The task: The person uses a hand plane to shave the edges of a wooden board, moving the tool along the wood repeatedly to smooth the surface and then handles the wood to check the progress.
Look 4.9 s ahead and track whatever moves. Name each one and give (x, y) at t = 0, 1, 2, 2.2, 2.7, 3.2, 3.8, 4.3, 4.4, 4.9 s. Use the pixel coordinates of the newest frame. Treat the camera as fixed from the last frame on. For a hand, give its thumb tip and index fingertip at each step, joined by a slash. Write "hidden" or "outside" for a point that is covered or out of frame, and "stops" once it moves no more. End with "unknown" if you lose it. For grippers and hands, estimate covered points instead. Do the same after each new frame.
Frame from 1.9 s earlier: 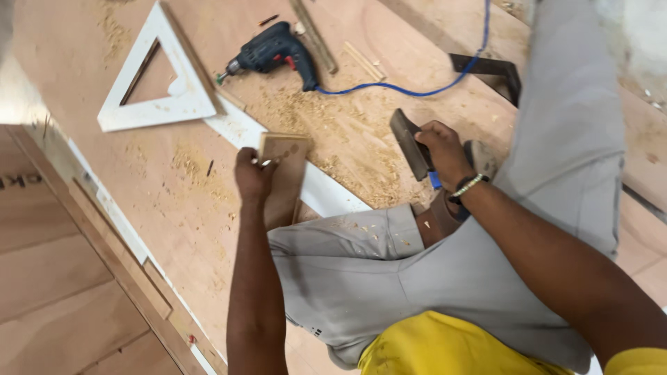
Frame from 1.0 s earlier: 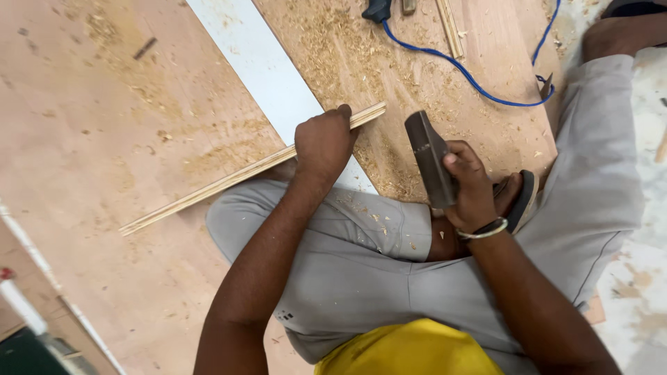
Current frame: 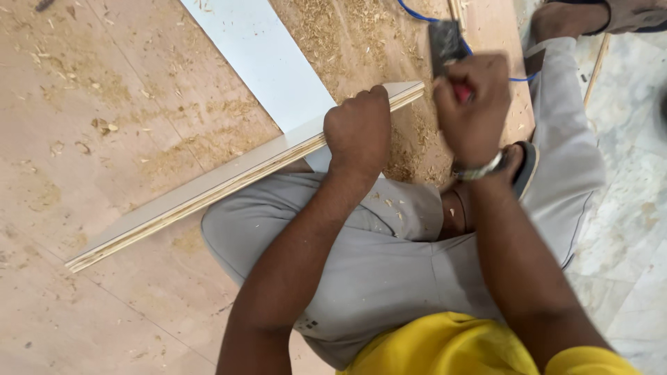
plywood board with a hole: (248, 172) (285, 161) (291, 150) (311, 140) outside outside outside outside outside outside
black and red hand plane: (452, 68) (475, 165) (500, 145) (512, 143) hidden hidden (622, 204) stops
left hand: (373, 108)/(374, 108) (392, 100)/(367, 69) (396, 62)/(372, 45) outside unknown
right hand: (444, 86)/(455, 78) (467, 161)/(469, 156) (471, 147)/(477, 140) (476, 145)/(478, 138) (573, 161)/(602, 101) outside outside outside (665, 101)/outside (656, 106)/(666, 47)

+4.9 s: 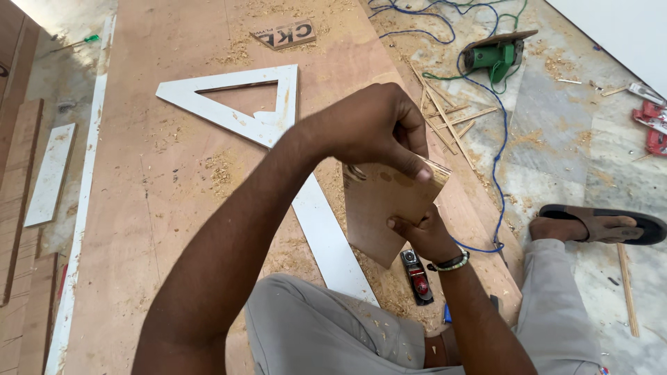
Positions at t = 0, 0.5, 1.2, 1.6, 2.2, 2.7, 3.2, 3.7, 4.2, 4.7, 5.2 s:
plywood board with a hole: (388, 200) (391, 201) (404, 203) (410, 210) (486, 226) (530, 270) (525, 260) (519, 255) (500, 253) (353, 168) (314, 160)
left hand: (421, 179)/(411, 160) (456, 133)/(409, 144) (427, 188)/(416, 129) (415, 201)/(410, 160) (464, 256)/(457, 228) (495, 278)/(497, 250) (482, 280)/(493, 249) (477, 277)/(477, 250) (451, 268)/(452, 248) (329, 138)/(330, 148) (318, 110)/(328, 130)
right hand: (391, 223)/(394, 208) (394, 218)/(397, 209) (386, 224)/(390, 221) (392, 226)/(394, 213) (508, 246)/(551, 223) (597, 295)/outside (615, 278)/(662, 256) (618, 254)/(633, 216) (590, 254)/(623, 229) (522, 226)/(521, 219) (487, 218)/(485, 213)

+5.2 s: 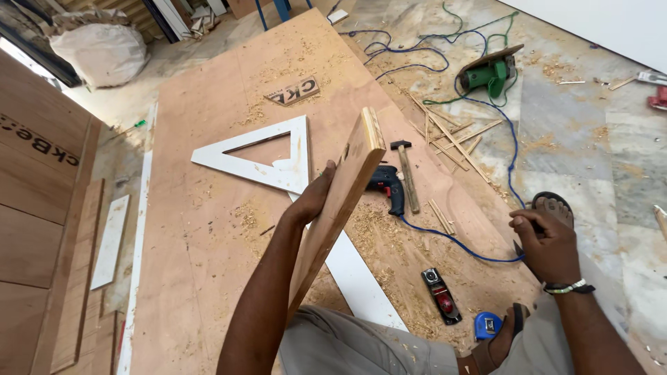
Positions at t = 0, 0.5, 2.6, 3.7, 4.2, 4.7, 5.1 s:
plywood board with a hole: (339, 203) (357, 213) (321, 325) (285, 336) (280, 336) (278, 339) (277, 342)
black and red hand plane: (441, 296) (441, 296) (441, 296) (357, 298) (350, 299) (341, 288) (328, 267)
left hand: (331, 161)/(345, 173) (343, 172)/(356, 182) (362, 295)/(347, 279) (335, 288)/(333, 293) stops

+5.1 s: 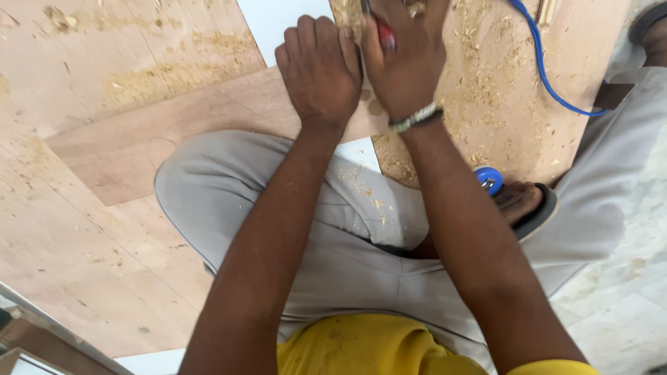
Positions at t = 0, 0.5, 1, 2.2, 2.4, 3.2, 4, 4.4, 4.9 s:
plywood board with a hole: (224, 118) (225, 110) (243, 110) (231, 112) (231, 113) (226, 112) (236, 108) (249, 106) (262, 108)
black and red hand plane: (381, 26) (397, 101) (408, 138) (388, 44) (390, 60) (405, 137) (385, 50) (405, 125) (407, 41)
right hand: (374, 29)/(383, 18) (388, 117)/(393, 100) (402, 147)/(405, 132) (384, 54)/(391, 38) (388, 78)/(393, 61) (403, 137)/(404, 120) (398, 54)/(397, 40) (416, 125)/(414, 111) (465, 31)/(423, 25)

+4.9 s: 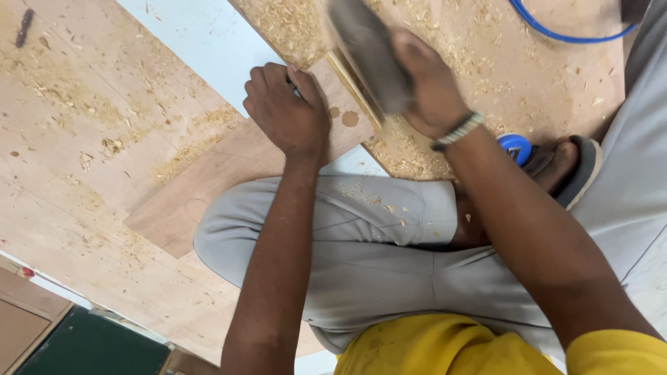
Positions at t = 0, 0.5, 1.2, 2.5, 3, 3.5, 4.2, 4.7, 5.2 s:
plywood board with a hole: (250, 156) (269, 152) (266, 157) (232, 157) (238, 163) (242, 159) (239, 160) stops
black and red hand plane: (370, 54) (396, 116) (399, 129) (371, 89) (386, 121) (363, 67) (382, 100) (365, 58) (352, 45)
left hand: (295, 67)/(293, 78) (302, 67)/(299, 79) (302, 68)/(300, 81) (305, 65)/(299, 73) (306, 65)/(297, 70) (306, 65)/(299, 70) (306, 63)/(296, 69) (310, 60)/(302, 67) (311, 62)/(305, 70)
right hand: (405, 36)/(371, 40) (405, 125)/(408, 115) (404, 113)/(412, 122) (374, 67)/(386, 76) (392, 106)/(401, 115) (362, 47)/(378, 55) (385, 79)/(397, 87) (372, 32)/(383, 40) (352, 21)/(364, 23)

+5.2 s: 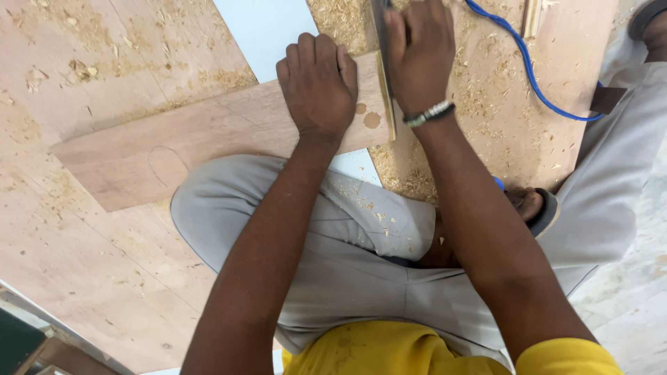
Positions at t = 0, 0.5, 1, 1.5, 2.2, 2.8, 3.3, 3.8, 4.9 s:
plywood board with a hole: (229, 129) (227, 133) (215, 132) (218, 130) (243, 122) (289, 111) (292, 124) (246, 125) (218, 112)
black and red hand plane: (386, 44) (396, 119) (385, 82) (401, 118) (472, 154) (473, 152) (451, 146) (400, 140) (379, 118)
left hand: (343, 47)/(332, 53) (324, 40)/(311, 43) (324, 39)/(309, 42) (329, 35)/(315, 39) (310, 34)/(303, 43) (314, 36)/(300, 56) (307, 60)/(301, 73) (315, 55)/(305, 63) (318, 44)/(307, 52)
right hand: (394, 21)/(403, 27) (400, 114)/(406, 121) (389, 79)/(400, 87) (398, 100)/(409, 111) (498, 141)/(479, 141) (508, 139)/(479, 128) (483, 148)/(451, 125) (386, 164)/(395, 141) (371, 142)/(380, 125)

